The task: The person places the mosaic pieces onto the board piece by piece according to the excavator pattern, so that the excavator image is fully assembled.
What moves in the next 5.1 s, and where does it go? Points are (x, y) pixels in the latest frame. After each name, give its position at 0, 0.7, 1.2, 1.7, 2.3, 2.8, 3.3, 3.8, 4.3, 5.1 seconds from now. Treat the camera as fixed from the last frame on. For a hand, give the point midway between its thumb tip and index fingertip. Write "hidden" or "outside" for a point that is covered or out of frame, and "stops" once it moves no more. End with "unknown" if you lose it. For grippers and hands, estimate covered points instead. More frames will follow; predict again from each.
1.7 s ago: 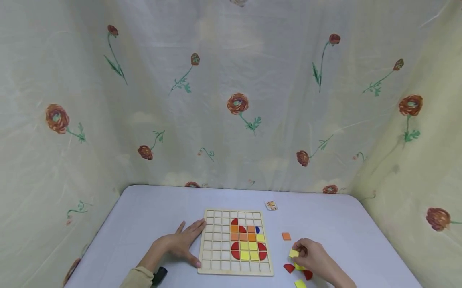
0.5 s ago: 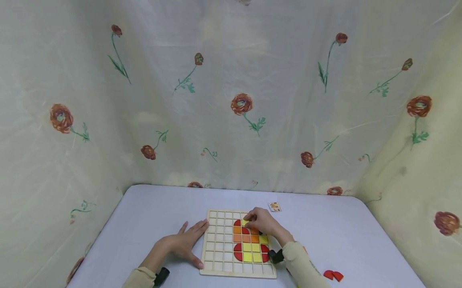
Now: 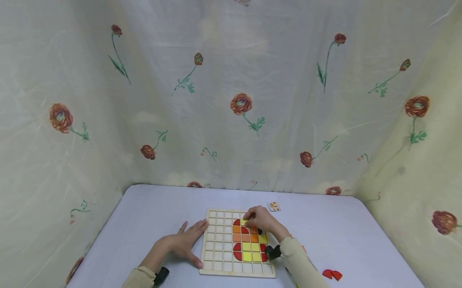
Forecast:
red quarter-circle tile: (291, 269) (291, 269) (291, 269) (288, 264) (270, 233) (255, 221) (252, 223) stops
yellow square tile: (302, 285) (302, 285) (302, 285) (302, 285) (302, 285) (302, 285) (302, 285) (302, 285) (302, 285) (294, 276)
right hand: (248, 217) (279, 234) (290, 259) (286, 257) (269, 229) (255, 218) (253, 217) (258, 215) (288, 258) (291, 269)

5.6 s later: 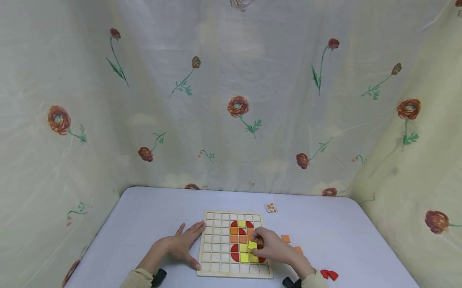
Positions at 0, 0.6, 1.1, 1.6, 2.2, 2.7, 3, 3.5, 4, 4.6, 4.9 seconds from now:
yellow square tile: (253, 245) (229, 231) stops
orange square tile: (286, 238) (286, 238) (286, 238) (286, 238) (285, 238) (284, 237) (271, 233) (235, 229) (218, 229) stops
right hand: (255, 239) (233, 226) (230, 225) (240, 223) (284, 230) (284, 233) (271, 228) (239, 225) (222, 224) (223, 224) (237, 226)

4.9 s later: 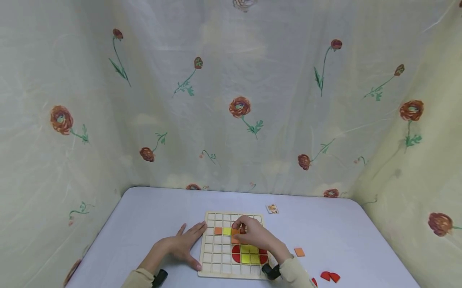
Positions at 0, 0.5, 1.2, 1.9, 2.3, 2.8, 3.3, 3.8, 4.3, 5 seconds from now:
red quarter-circle tile: (315, 282) (315, 282) (313, 283) (315, 271) (315, 262) (315, 263) (276, 246) (223, 232) (211, 230) (210, 231)
right hand: (238, 227) (284, 258) (310, 276) (312, 265) (311, 256) (314, 258) (278, 241) (228, 228) (217, 225) (218, 223)

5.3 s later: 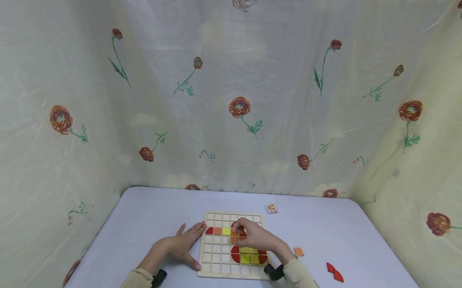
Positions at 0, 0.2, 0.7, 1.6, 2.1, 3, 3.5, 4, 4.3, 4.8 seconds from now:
orange square tile: (299, 252) (299, 252) (299, 252) (282, 242) (226, 238) (208, 239) stops
right hand: (239, 231) (262, 237) (301, 243) (281, 238) (231, 234) (214, 232) (228, 235) (286, 256) (304, 268) (297, 265)

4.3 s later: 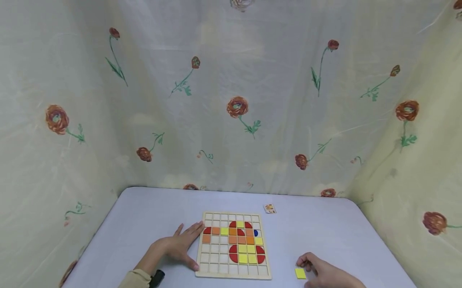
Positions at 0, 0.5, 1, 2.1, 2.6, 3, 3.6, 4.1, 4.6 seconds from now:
yellow square tile: (300, 273) (295, 270) (245, 256) (205, 248) stops
red quarter-circle tile: (328, 267) (328, 267) (328, 267) (328, 267) (328, 267) (328, 267) (328, 266) (320, 262) (319, 257)
right hand: (302, 267) (295, 265) (248, 249) (212, 241) (227, 241) (273, 257) (325, 257) (317, 254) (315, 252)

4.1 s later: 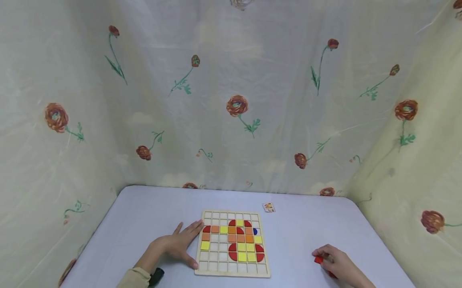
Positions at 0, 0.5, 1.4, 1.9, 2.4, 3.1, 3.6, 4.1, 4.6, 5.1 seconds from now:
red quarter-circle tile: (318, 260) (317, 256) (272, 249) (208, 253) (203, 253) stops
right hand: (316, 252) (314, 250) (271, 244) (211, 248) (207, 247) (207, 247) (215, 245) (284, 261) (329, 264) (325, 257)

